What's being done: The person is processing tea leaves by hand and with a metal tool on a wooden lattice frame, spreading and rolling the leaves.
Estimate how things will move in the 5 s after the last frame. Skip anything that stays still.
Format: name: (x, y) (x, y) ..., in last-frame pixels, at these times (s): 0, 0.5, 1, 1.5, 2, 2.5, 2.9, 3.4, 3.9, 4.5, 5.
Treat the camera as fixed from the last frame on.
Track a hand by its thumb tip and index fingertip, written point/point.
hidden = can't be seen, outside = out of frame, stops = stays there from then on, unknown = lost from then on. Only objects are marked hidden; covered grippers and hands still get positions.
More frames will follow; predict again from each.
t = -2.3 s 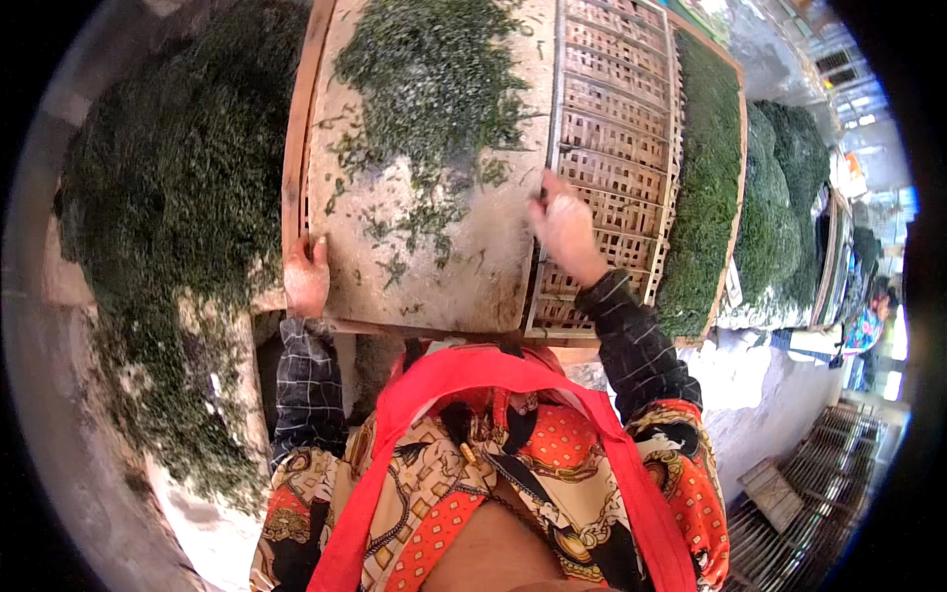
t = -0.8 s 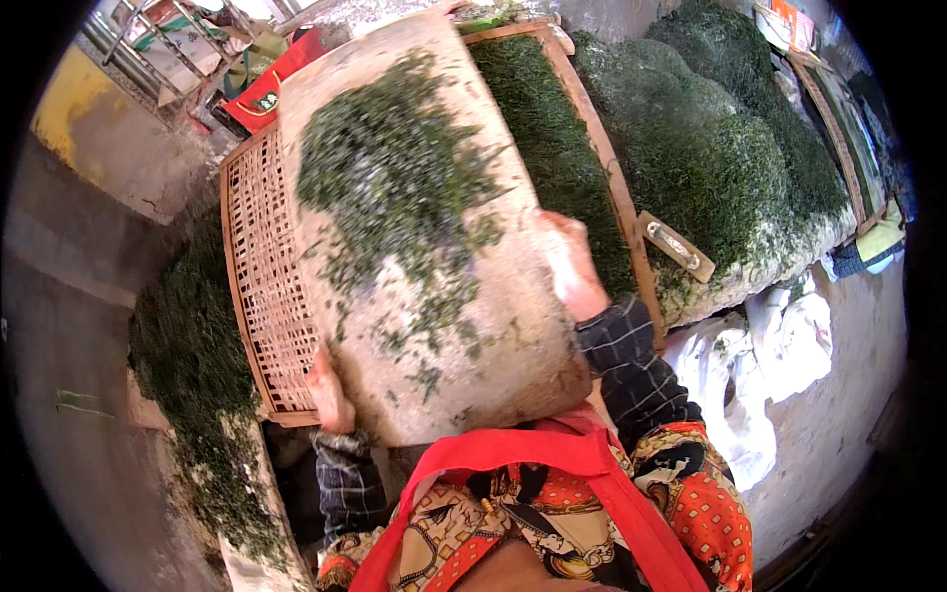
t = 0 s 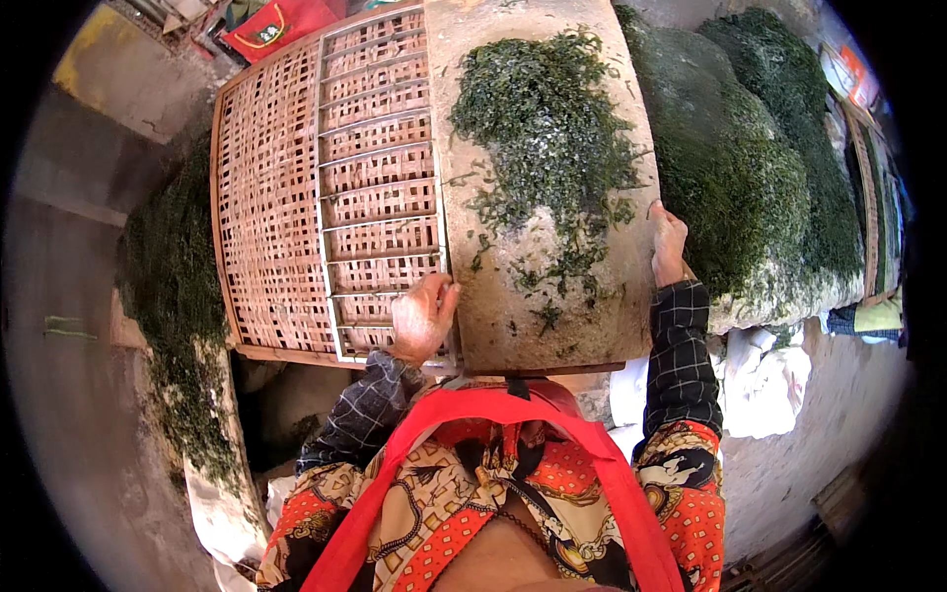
flat board holding chopped leaves: (545, 181) (538, 170) (540, 134) stops
ladder-like metal mold: (382, 185) (382, 185) (382, 185) (377, 233) (369, 220) (354, 141) stops
wooden press with metal handle: (674, 270) (674, 270) (678, 269) (684, 256) (611, 212) (641, 245) (641, 245) (641, 245) hidden hidden hidden
left hand: (456, 292)/(448, 282) (498, 283)/(485, 241) (455, 379)/(445, 323) (435, 359)/(431, 313) (440, 368)/(424, 314) (316, 364)/(292, 341) (279, 408)/(259, 395) (226, 334)/(227, 331) (219, 247)/(203, 226) (204, 238)/(197, 213) (183, 236)/(180, 222)
right hand: (656, 202)/(649, 211) (658, 216)/(651, 221) (693, 258)/(702, 248) (690, 266)/(694, 261) (626, 225)/(635, 217) (389, 213)/(389, 199) (265, 231)/(268, 216) (262, 185)/(265, 163) (274, 191)/(269, 170) stops

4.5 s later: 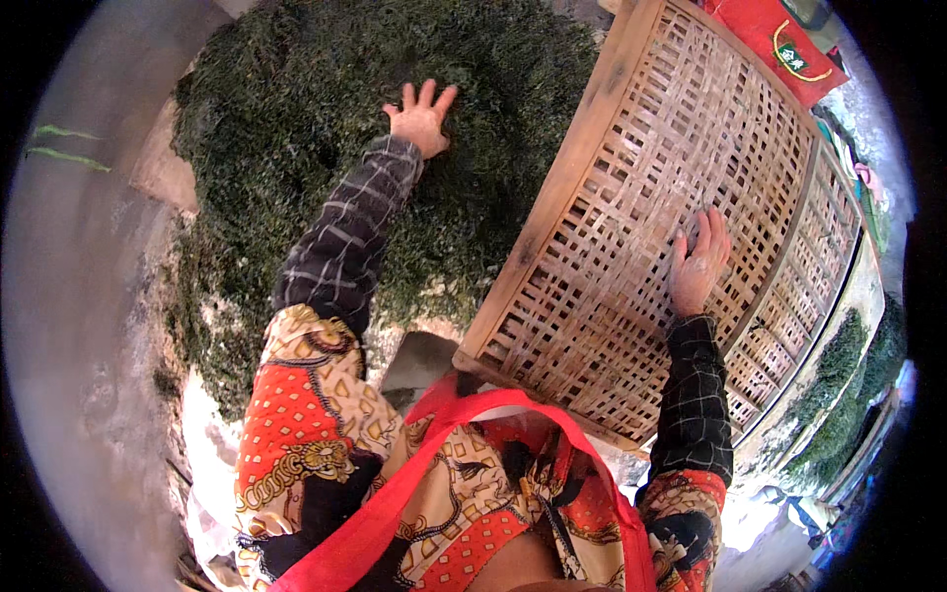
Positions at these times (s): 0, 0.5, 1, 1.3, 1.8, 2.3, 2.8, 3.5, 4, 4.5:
bundle of long green strands: (432, 118) (429, 122) (378, 67) (335, 86) (395, 90) (411, 189) (391, 216) (446, 112) (553, 110) (671, 126)
left hand: (442, 138)/(454, 93) (421, 118)/(429, 91) (337, 52)/(342, 9) unknown
right hand: (684, 232)/(702, 212) (684, 231)/(702, 211) (682, 225)/(701, 207) (679, 225)/(696, 206) outside (407, 197)/(408, 215) (408, 110)/(406, 125) outside unknown

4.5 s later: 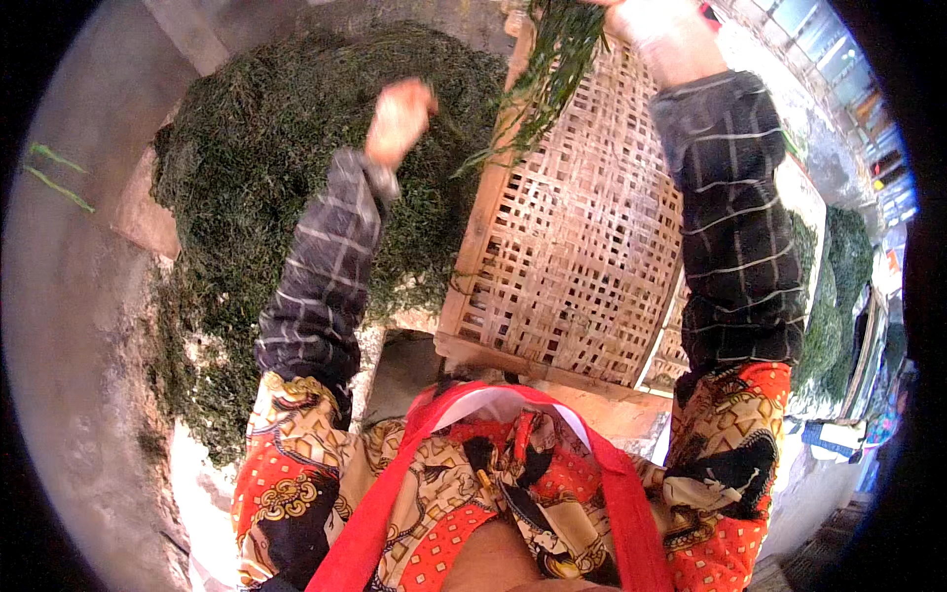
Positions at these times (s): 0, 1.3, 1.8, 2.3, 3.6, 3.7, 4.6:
bundle of long green strands: (555, 62) (771, 113) (715, 100) (738, 116) (749, 125) stops
handful of chopped green leaves: hidden hidden hidden hidden (801, 221) (791, 224) (793, 130)
left hand: (440, 96)/(443, 107) (730, 57)/(736, 65) (671, 53)/(665, 51) (713, 117)/(721, 106) (703, 110)/(713, 101) unknown
right hand: outside (787, 127)/(777, 136) (739, 111)/(743, 117) (758, 123)/(762, 133) (800, 228)/(803, 214) (794, 230)/(798, 211) (800, 117)/(795, 106)

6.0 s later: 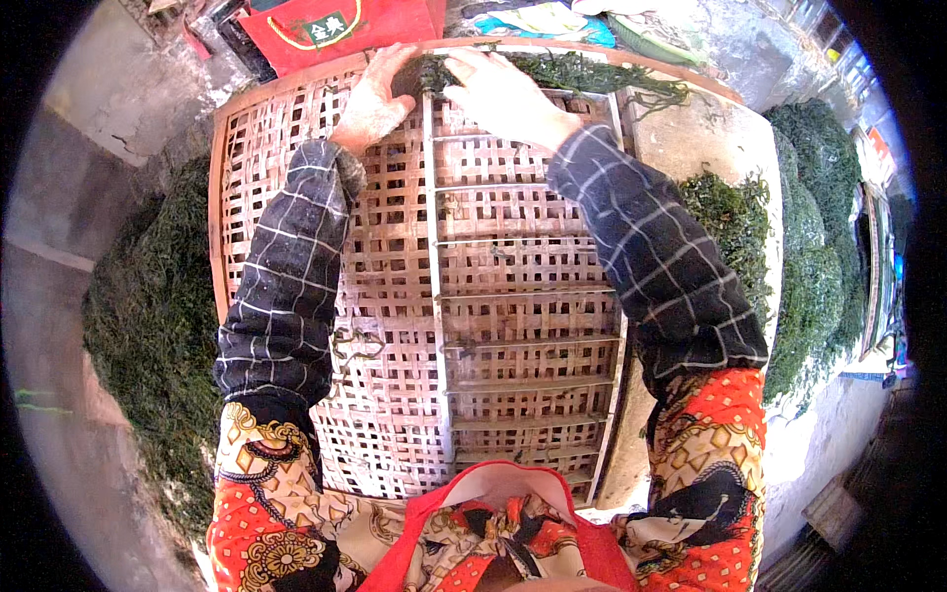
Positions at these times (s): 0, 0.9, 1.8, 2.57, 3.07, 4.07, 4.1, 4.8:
wooden press with metal handle: hidden hidden hidden hidden hidden (745, 354) (745, 350) (545, 47)
bundle of long green strands: (525, 71) (510, 70) (492, 70) (502, 67) (523, 72) stops
left hand: (410, 100)/(419, 54) (477, 87)/(475, 61) (594, 129)/(582, 77) (589, 119)/(588, 97) (464, 73)/(453, 54) (459, 83)/(453, 55) (461, 84)/(454, 55) (466, 74)/(426, 34)
right hand: (447, 97)/(451, 66) (535, 65)/(542, 65) (601, 60)/(602, 54) (582, 82)/(583, 67) (502, 104)/(512, 69) (739, 353)/(754, 338) (742, 356)/(757, 343) (563, 45)/(561, 33)

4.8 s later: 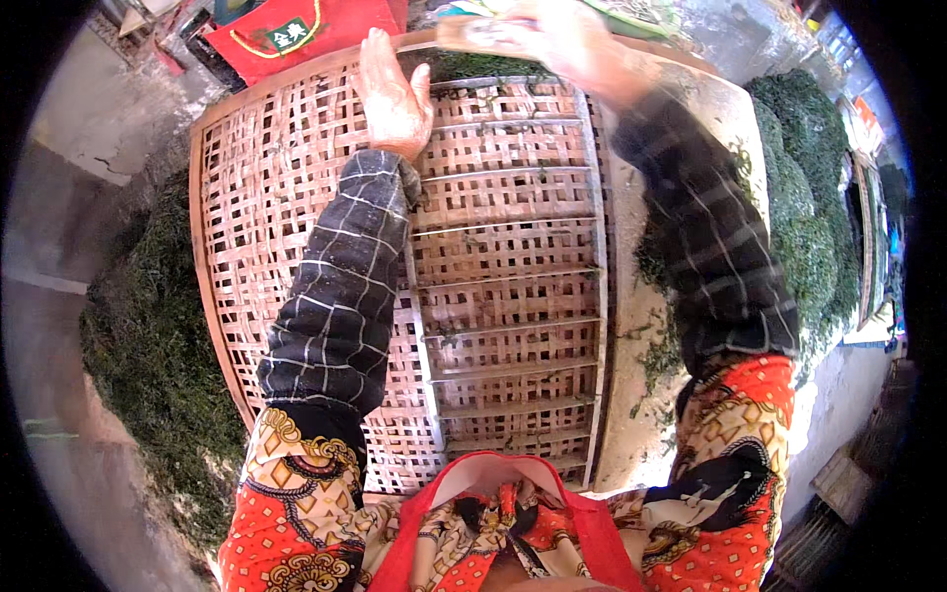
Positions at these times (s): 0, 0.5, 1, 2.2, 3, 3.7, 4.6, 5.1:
wooden press with metal handle: (500, 36) (479, 47) (507, 46) stops
bundle of long green strands: hidden hidden (181, 330) (106, 313) (84, 336) (128, 383) (67, 285) (107, 314)
left hand: (427, 69)/(385, 33) (463, 60)/(442, 36) (215, 335)/(195, 324) (82, 309)/(82, 290) unknown
right hand: (519, 31)/(519, 19) (476, 50)/(476, 33) (450, 44)/(454, 15) (333, 226)/(320, 198) (58, 217)/(69, 229) (90, 349)/(101, 357) unknown

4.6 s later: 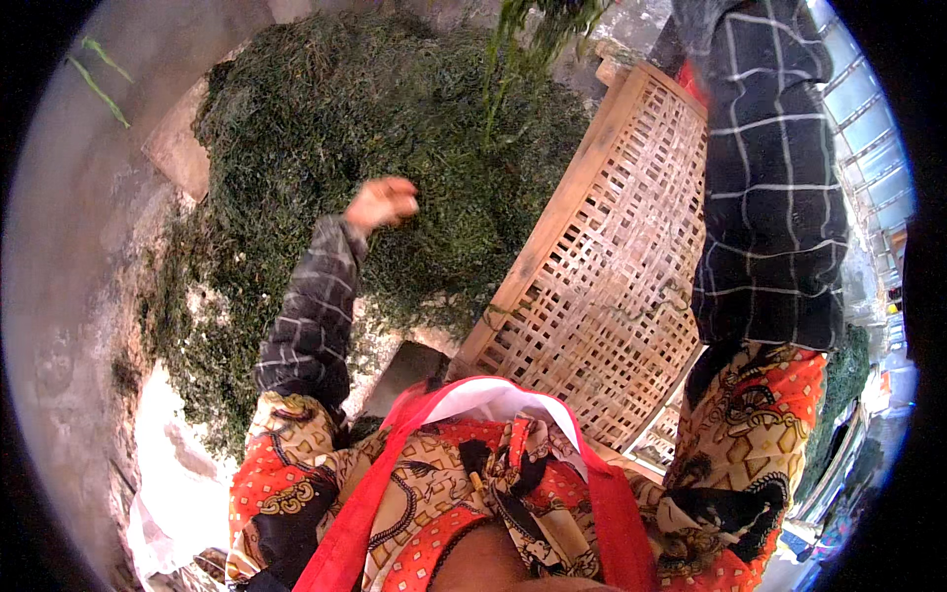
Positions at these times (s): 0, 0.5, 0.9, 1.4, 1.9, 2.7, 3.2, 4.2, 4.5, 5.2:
bundle of long green strands: (545, 30) (524, 92) (653, 67) (717, 265) (748, 195) (734, 231) (740, 241) (755, 242) stops
handful of chopped green leaves: hidden hidden hidden hidden hidden hidden hidden (781, 322) (799, 324) (820, 328)
left hand: (413, 203)/(414, 196) (499, 148)/(504, 153) (396, 219)/(388, 211) (703, 203)/(722, 230) (722, 144)/(728, 148) (708, 234)/(723, 224) (710, 234)/(724, 228) (716, 226)/(730, 219) stops
right hand: outside outside outside (736, 224)/(723, 228) (768, 219)/(767, 207) (744, 239)/(746, 250) (776, 256)/(779, 249) (782, 328)/(790, 317) (793, 327)/(797, 317) (819, 329)/(820, 323)

